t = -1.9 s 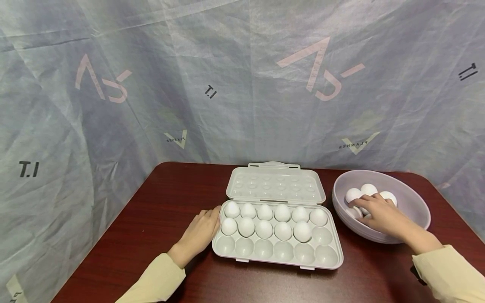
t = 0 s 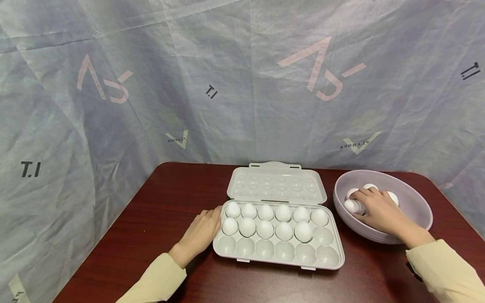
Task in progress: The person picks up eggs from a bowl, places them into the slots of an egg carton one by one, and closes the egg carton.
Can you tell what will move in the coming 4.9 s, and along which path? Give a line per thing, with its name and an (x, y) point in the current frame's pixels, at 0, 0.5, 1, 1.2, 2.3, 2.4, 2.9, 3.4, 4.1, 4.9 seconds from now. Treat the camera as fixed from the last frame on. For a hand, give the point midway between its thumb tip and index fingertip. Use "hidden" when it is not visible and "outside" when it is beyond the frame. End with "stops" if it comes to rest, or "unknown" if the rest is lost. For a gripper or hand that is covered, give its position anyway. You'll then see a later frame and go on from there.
white egg: (353, 206) (353, 200) (345, 196) (340, 198) (326, 226) (325, 228) (324, 233) stops
right hand: (353, 209) (352, 201) (346, 197) (340, 198) (327, 227) (326, 228) (324, 235) (323, 236) (323, 234) (349, 209)

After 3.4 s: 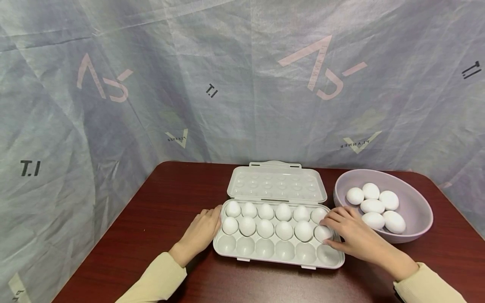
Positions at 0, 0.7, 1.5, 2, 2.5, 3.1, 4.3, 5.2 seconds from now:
white egg: (373, 221) (373, 221) (373, 221) (373, 221) (370, 220) (370, 220) (361, 202) (316, 201)
right hand: (323, 235) (323, 233) (349, 208) (365, 215) (368, 221) (369, 223) (359, 201) (316, 202)

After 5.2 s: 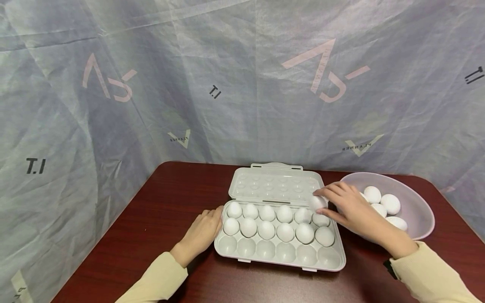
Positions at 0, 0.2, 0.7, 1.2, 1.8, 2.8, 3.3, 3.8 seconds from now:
white egg: (318, 204) (304, 210) (278, 223) (255, 229) (236, 237) (227, 244) stops
right hand: (318, 204) (304, 210) (277, 224) (254, 230) (235, 238) (228, 244) stops

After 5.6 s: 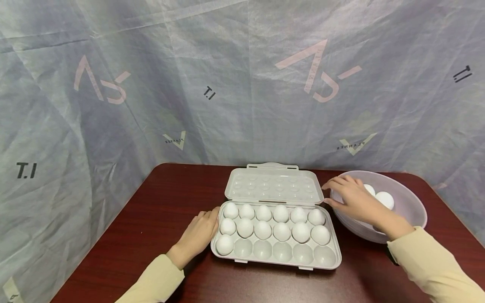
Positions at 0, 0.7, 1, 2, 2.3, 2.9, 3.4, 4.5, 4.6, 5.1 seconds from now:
white egg: (352, 197) (351, 197) (351, 196) (350, 197) (349, 197) (349, 198) (351, 194) (320, 196) (314, 199) (285, 215)
right hand: (324, 196) (345, 196) (350, 195) (348, 197) (348, 197) (348, 198) (350, 194) (317, 197) (311, 200) (284, 216)

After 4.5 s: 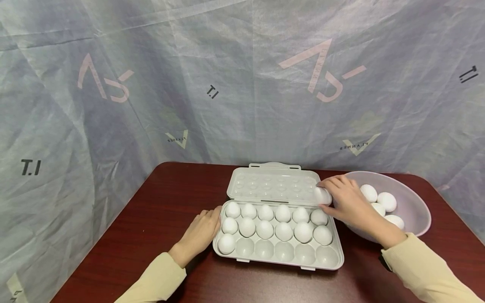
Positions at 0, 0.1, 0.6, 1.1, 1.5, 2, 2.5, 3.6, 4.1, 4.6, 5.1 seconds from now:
white egg: (323, 196) (317, 199) (288, 215) (266, 229) (255, 238) (246, 244) stops
right hand: (319, 197) (314, 200) (287, 216) (267, 231) (255, 241) (246, 246) (245, 247) (246, 244) (270, 222) (309, 205) (344, 199)

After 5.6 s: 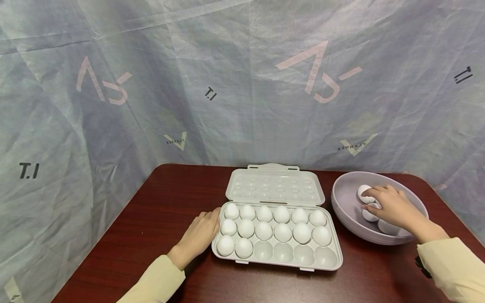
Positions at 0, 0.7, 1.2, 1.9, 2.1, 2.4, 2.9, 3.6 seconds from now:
white egg: (371, 213) (371, 212) (370, 212) (368, 212) (368, 213) (367, 208) (361, 198) (328, 200)
right hand: (364, 203) (373, 208) (370, 210) (366, 212) (366, 213) (365, 208) (361, 201) (328, 202)

